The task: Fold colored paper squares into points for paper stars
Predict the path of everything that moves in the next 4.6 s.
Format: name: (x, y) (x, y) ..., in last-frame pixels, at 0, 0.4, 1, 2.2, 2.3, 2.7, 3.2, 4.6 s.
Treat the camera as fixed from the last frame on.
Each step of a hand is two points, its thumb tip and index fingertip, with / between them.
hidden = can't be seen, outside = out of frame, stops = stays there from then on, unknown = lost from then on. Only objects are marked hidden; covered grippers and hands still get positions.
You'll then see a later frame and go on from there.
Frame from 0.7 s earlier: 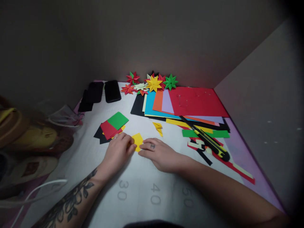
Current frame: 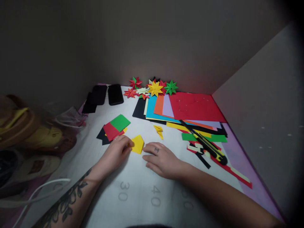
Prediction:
yellow paper square, partly folded: (138, 144) (137, 145) (144, 156) (144, 146) (144, 146) (145, 147) (148, 150) (138, 140)
left hand: (129, 147)/(132, 148) (125, 143)/(130, 142) (136, 151)/(136, 150) (135, 151)/(135, 153) (135, 152)/(134, 155) (134, 152)/(131, 156) (137, 153)/(133, 155) (129, 146)/(129, 149)
right hand: (146, 165)/(142, 158) (147, 157)/(140, 153) (148, 147)/(146, 145) (148, 149)/(155, 152) (148, 149)/(155, 152) (147, 149)/(154, 151) (144, 151)/(145, 149) (156, 138)/(157, 141)

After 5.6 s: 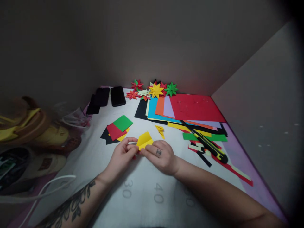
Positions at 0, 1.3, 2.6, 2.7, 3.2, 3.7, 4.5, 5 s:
left hand: (139, 147)/(137, 141) (138, 161)/(145, 156) (139, 161)/(146, 154) (139, 161)/(146, 154) (140, 161)/(145, 155) (138, 164)/(144, 157) (134, 161)/(140, 157) (136, 147)/(142, 146)
right hand: (147, 154)/(139, 153) (149, 145)/(148, 147) (149, 141)/(148, 144) (149, 141)/(149, 144) (149, 141)/(149, 144) (152, 140)/(149, 139) (153, 156)/(144, 152) (153, 159)/(142, 154)

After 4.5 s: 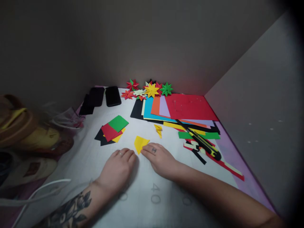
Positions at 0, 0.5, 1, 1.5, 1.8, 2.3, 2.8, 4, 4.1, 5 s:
left hand: (130, 162)/(137, 157) (132, 148)/(138, 146) (135, 148)/(137, 148) (139, 144)/(138, 146) (139, 143)/(137, 146) (138, 143)/(137, 145) (139, 142)/(137, 143) (136, 139)/(137, 138) (139, 143)/(140, 141) (139, 147)/(137, 144)
right hand: (150, 156)/(140, 152) (150, 159)/(138, 155) (151, 156)/(140, 154) (151, 156)/(141, 157) (151, 156)/(140, 155) (151, 157)/(140, 156) (151, 157)/(140, 157) (151, 161)/(140, 163) (150, 161)/(141, 164) (153, 154)/(145, 152)

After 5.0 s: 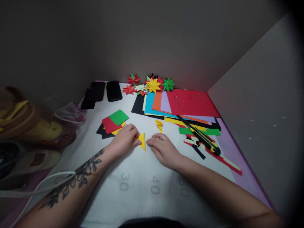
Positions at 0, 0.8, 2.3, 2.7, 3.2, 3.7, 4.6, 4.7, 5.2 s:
left hand: (140, 142)/(137, 139) (141, 141)/(141, 142) (145, 138)/(145, 141) (147, 141)/(145, 138) (148, 142)/(145, 140) (150, 141)/(145, 133) (150, 142)/(145, 133) (150, 142)/(145, 133) (148, 139)/(144, 131)
right hand: (153, 149)/(145, 146) (151, 145)/(148, 139) (152, 139)/(155, 139) (153, 138)/(154, 139) (151, 139)/(155, 138) (152, 140)/(155, 134) (153, 137)/(154, 135) (153, 137)/(154, 136) (153, 140)/(150, 140)

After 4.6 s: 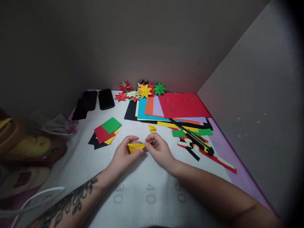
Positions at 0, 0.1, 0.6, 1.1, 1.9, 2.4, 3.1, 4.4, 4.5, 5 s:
yellow paper square, partly folded: (136, 147) (135, 148) (135, 145) (137, 147) (138, 148) (137, 153) (138, 146) (139, 155) (138, 154) (133, 147)
left hand: (143, 149)/(138, 140) (142, 149)/(137, 140) (140, 147)/(136, 138) (142, 149)/(137, 139) (139, 147)/(134, 138) (138, 148)/(137, 142) (140, 149)/(138, 140) (137, 155)/(140, 158) (138, 154)/(139, 156) (138, 147)/(134, 146)
right hand: (146, 144)/(147, 142) (146, 144)/(147, 142) (145, 146)/(142, 147) (145, 145)/(145, 146) (145, 146)/(146, 144) (145, 147)/(144, 147) (144, 146)/(145, 147) (141, 151)/(144, 151) (142, 150)/(144, 150) (144, 148)/(144, 151)

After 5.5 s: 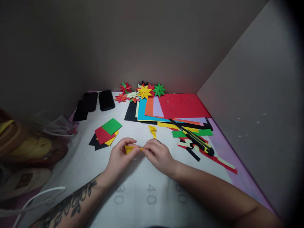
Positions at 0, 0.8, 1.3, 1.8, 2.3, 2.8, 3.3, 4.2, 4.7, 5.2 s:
yellow paper square, partly folded: (132, 149) (130, 149) (130, 147) (140, 140) (137, 147) (137, 151) (138, 149) (143, 145) (144, 143) (141, 153)
left hand: (138, 148)/(135, 142) (140, 149)/(135, 143) (138, 146)/(132, 139) (126, 134)/(124, 132) (137, 145)/(132, 137) (141, 152)/(138, 142) (137, 146)/(132, 147) (137, 152)/(138, 149) (139, 150)/(133, 153) (141, 150)/(138, 144)
right hand: (145, 150)/(143, 152) (144, 151)/(144, 154) (144, 148)/(145, 151) (152, 143)/(149, 145) (144, 155)/(143, 149) (147, 148)/(142, 151) (144, 150)/(139, 150) (148, 147)/(145, 148) (146, 145)/(149, 145) (144, 149)/(149, 145)

